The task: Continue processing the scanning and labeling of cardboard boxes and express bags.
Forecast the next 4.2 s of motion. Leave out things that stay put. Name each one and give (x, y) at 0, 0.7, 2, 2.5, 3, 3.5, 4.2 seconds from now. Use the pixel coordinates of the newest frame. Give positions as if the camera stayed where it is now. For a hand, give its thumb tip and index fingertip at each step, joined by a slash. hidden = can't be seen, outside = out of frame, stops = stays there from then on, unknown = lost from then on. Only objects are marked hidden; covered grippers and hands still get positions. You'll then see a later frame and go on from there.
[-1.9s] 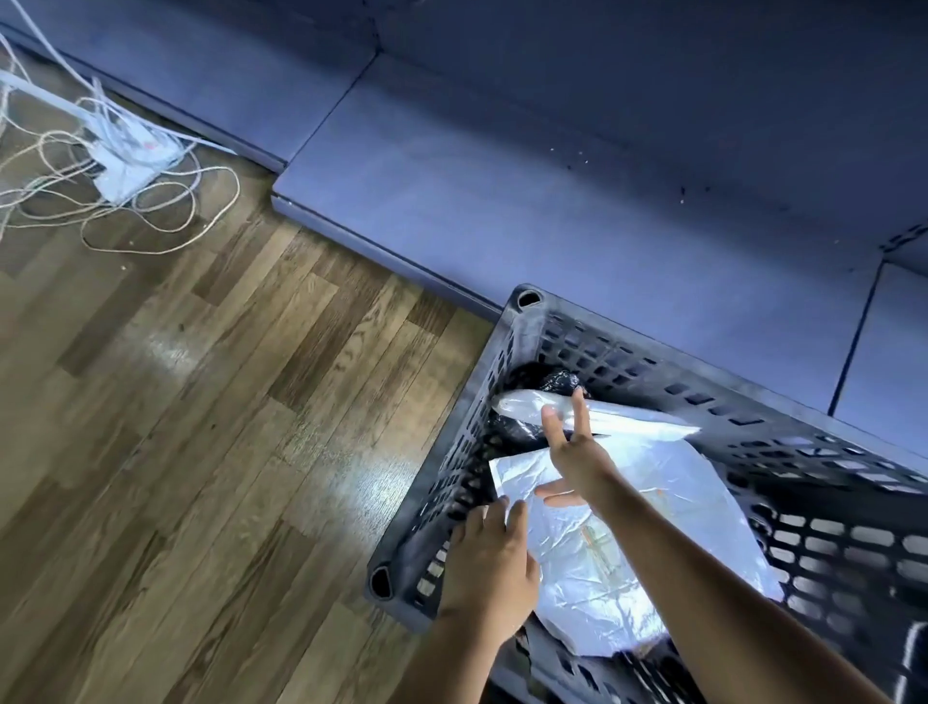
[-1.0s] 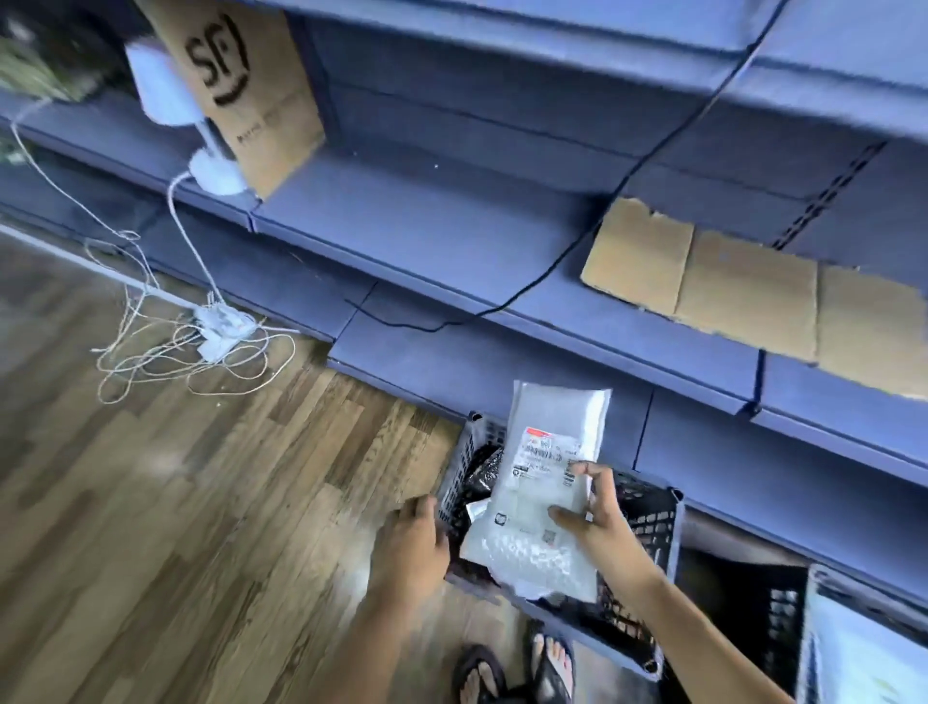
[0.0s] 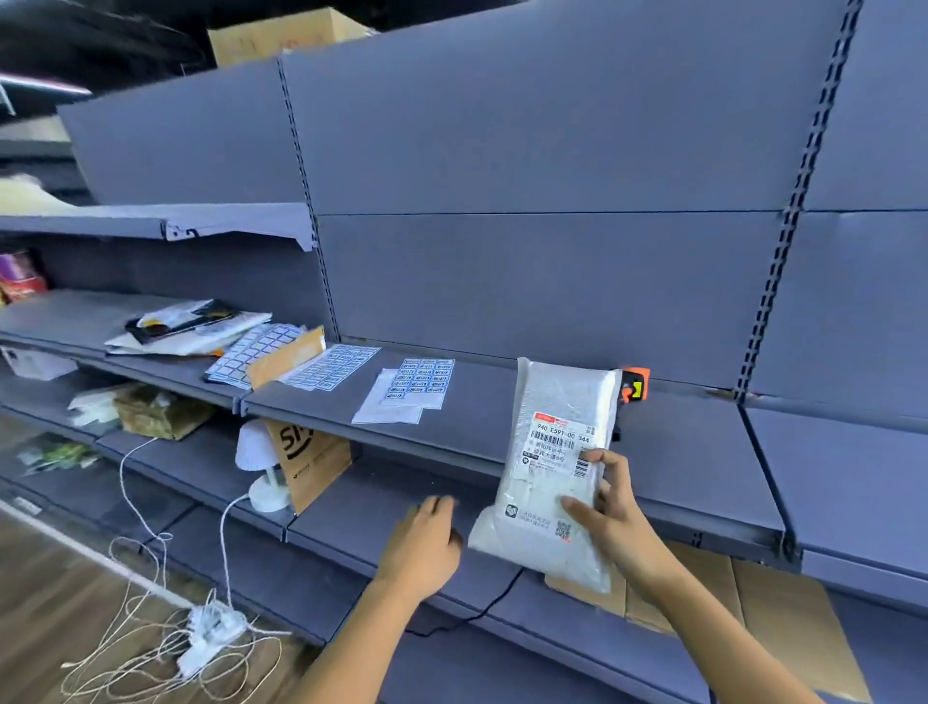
small white bubble mailer: (554, 470) (491, 352) (499, 330) stops
black and orange barcode scanner: (628, 392) (628, 392) (523, 348) (506, 345) (505, 345) (502, 347) (592, 386)
left hand: (449, 522)/(453, 491) (483, 407)/(484, 395) (500, 373)/(503, 372) stops
right hand: (564, 499)/(579, 464) (504, 380)/(527, 346) (497, 357)/(502, 360) (484, 351)/(488, 357) (484, 356)/(488, 360) (483, 359)/(488, 364) (570, 396)/(588, 399)

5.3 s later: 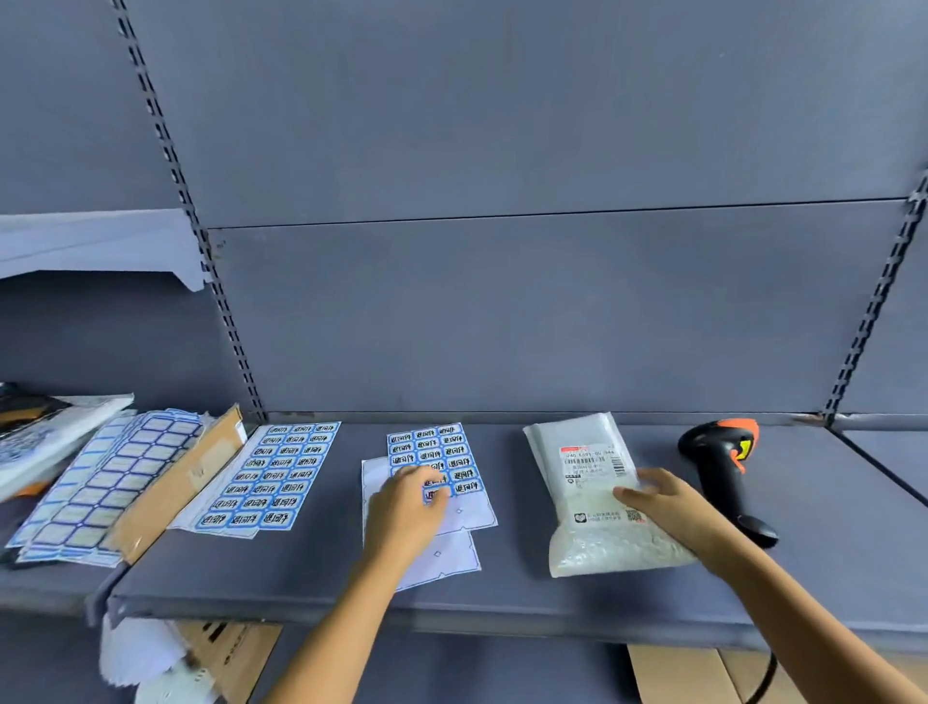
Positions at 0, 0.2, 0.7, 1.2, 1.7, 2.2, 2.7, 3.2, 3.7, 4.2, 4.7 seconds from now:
partly used sheet of blue stickers: (439, 476) (439, 483) (445, 481) (449, 490) (444, 492) (445, 492) (446, 490) (442, 494) stops
left hand: (442, 485)/(444, 480) (435, 508)/(413, 478) (439, 519)/(435, 492) (442, 526)/(436, 521) (436, 534)/(433, 531) (432, 533)/(428, 528) (439, 545)/(426, 536) (430, 540)/(425, 545) (424, 537)/(422, 547) (418, 536)/(423, 542) (409, 529)/(417, 533)
right hand: (610, 492)/(620, 478) (589, 481)/(607, 439) (438, 539)/(449, 531) (458, 537)/(448, 519) (457, 532)/(436, 525) (460, 530)/(440, 523) (460, 529)/(441, 523) (455, 540)/(435, 537) (453, 534)/(429, 530) (447, 540)/(421, 526) (438, 553)/(426, 542)

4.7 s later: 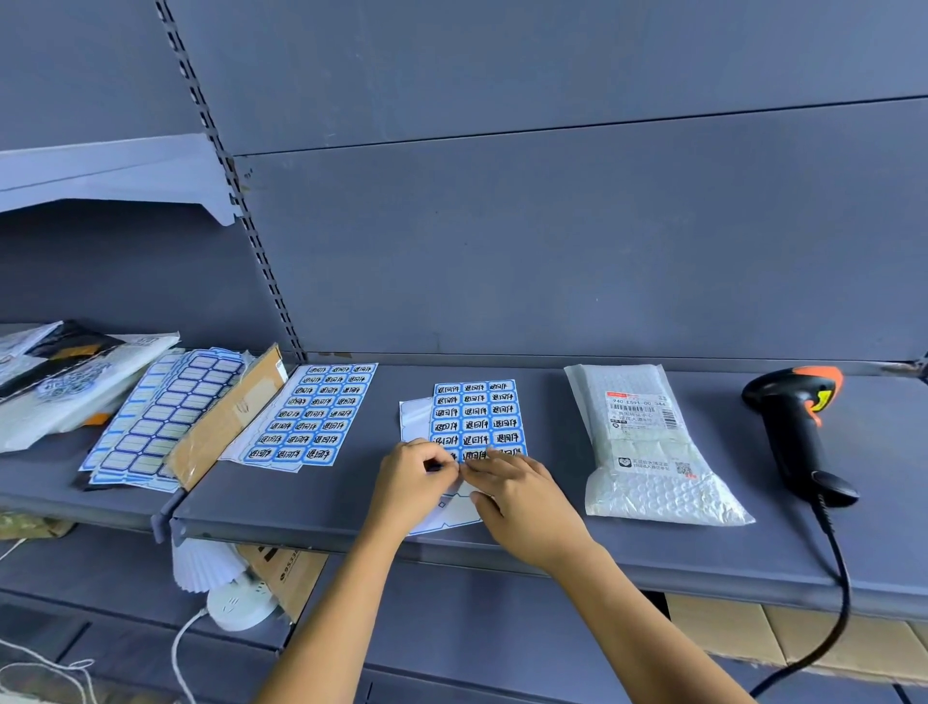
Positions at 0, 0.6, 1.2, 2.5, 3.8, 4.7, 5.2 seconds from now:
small blue-bordered sticker: hidden hidden (434, 449) (598, 396) (661, 373) (647, 380) (639, 372)
left hand: (448, 470)/(457, 475) (446, 460)/(451, 467) (435, 441)/(437, 451) (460, 473)/(466, 475) (602, 401)/(611, 392) (630, 397)/(627, 376) (606, 398)/(603, 403)
right hand: (478, 494)/(465, 483) (479, 491)/(462, 486) (479, 484)/(458, 477) (614, 393)/(605, 409) (677, 383)/(660, 375) (656, 397)/(648, 378) (641, 395)/(653, 412)

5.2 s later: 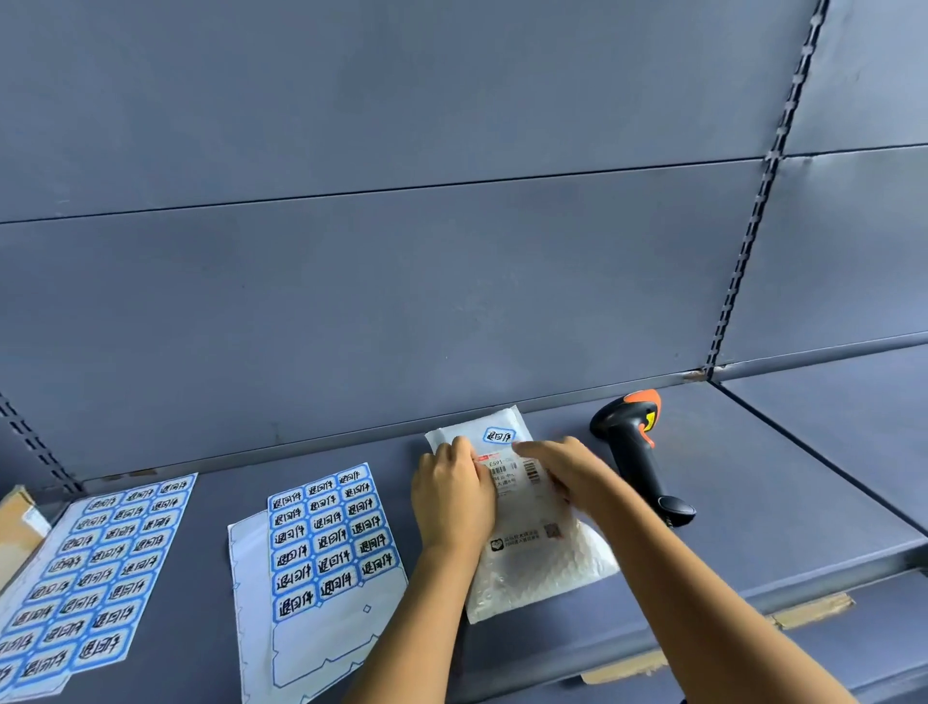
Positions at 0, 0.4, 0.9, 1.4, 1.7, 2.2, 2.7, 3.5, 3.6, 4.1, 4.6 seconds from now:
small white bubble mailer: (519, 511) (532, 531) outside hidden hidden hidden outside outside outside outside outside
small blue-bordered sticker: (499, 435) (518, 434) outside hidden hidden hidden outside outside outside outside outside
left hand: (473, 462)/(471, 469) (438, 486)/(445, 498) outside unknown
right hand: (506, 453)/(520, 466) (542, 515)/(532, 511) outside unknown

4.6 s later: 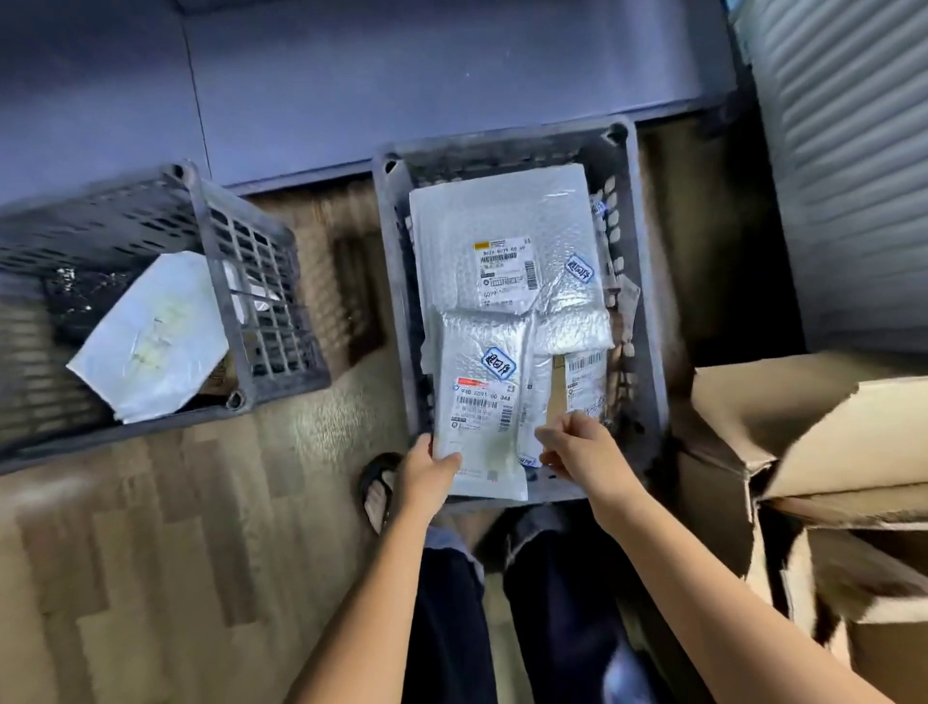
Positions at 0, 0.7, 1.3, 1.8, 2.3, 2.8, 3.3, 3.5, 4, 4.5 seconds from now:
small white bubble mailer: (481, 405) (475, 386) (473, 404) (470, 403) (470, 403) hidden hidden hidden hidden hidden
large wrinkled white express bag: (157, 337) (157, 337) (157, 337) (157, 337) (157, 337) (134, 336) (100, 331) (27, 349) hidden hidden
small blue-bordered sticker: (497, 363) (478, 367) (457, 396) (351, 399) (222, 403) hidden hidden hidden hidden hidden
left hand: (459, 455)/(451, 446) (506, 436)/(468, 402) (441, 420)/(450, 408) (96, 441)/(132, 435) outside (48, 413)/(51, 397) (33, 422)/(26, 401) outside unknown
right hand: (537, 435)/(555, 438) (535, 429)/(552, 433) (496, 406)/(514, 409) (223, 400)/(202, 409) (42, 426)/(73, 421) (162, 353)/(184, 357) (122, 341)/(130, 341) (56, 355)/(77, 351) unknown

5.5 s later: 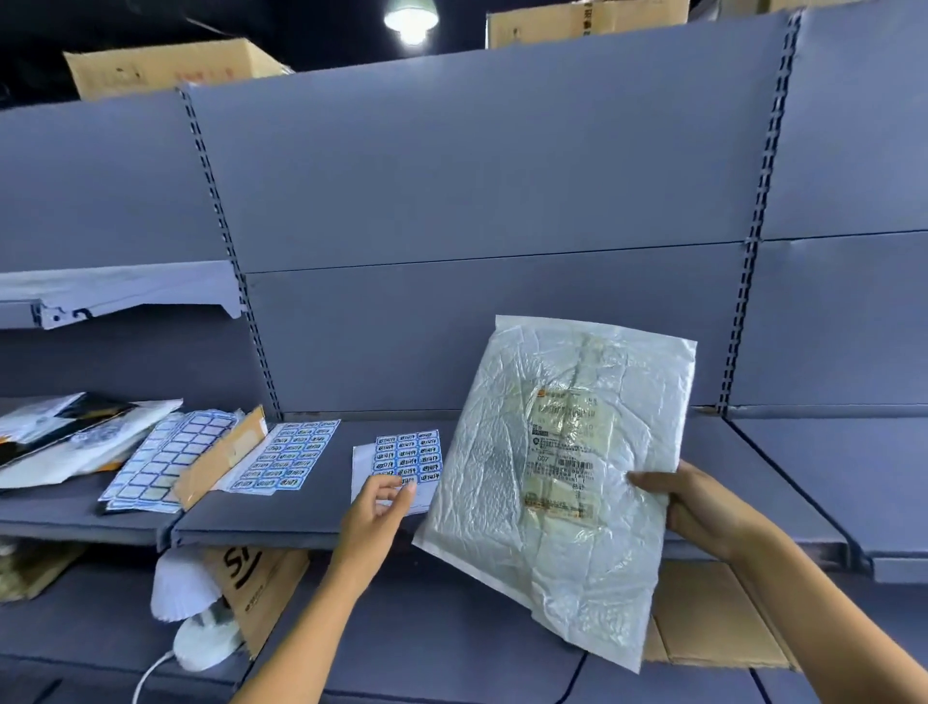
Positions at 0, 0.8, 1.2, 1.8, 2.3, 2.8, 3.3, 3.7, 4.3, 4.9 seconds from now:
large wrinkled white express bag: (563, 472) (535, 424) (515, 375) (504, 390) (501, 386) (501, 389) (504, 388) (504, 390) (519, 378) (538, 475)
black and orange barcode scanner: (624, 452) (624, 452) (624, 452) (618, 432) (520, 369) (495, 359) (567, 379) (607, 416) (569, 395) (569, 395)
left hand: (418, 480)/(410, 483) (484, 474)/(469, 455) (469, 424)/(462, 410) (470, 427)/(461, 415) (474, 426)/(467, 415) (474, 430)/(466, 422) (474, 429)/(468, 418) (473, 430)/(468, 417) (480, 409)/(470, 402) (449, 466)/(454, 465)
right hand: (623, 478)/(606, 457) (594, 419)/(582, 408) (579, 377)/(568, 362) (605, 461)/(633, 448) (533, 404)/(535, 379) (516, 389)/(523, 380) (581, 412)/(592, 399) (621, 453)/(637, 433) (561, 391)/(573, 391) (582, 458)/(588, 463)

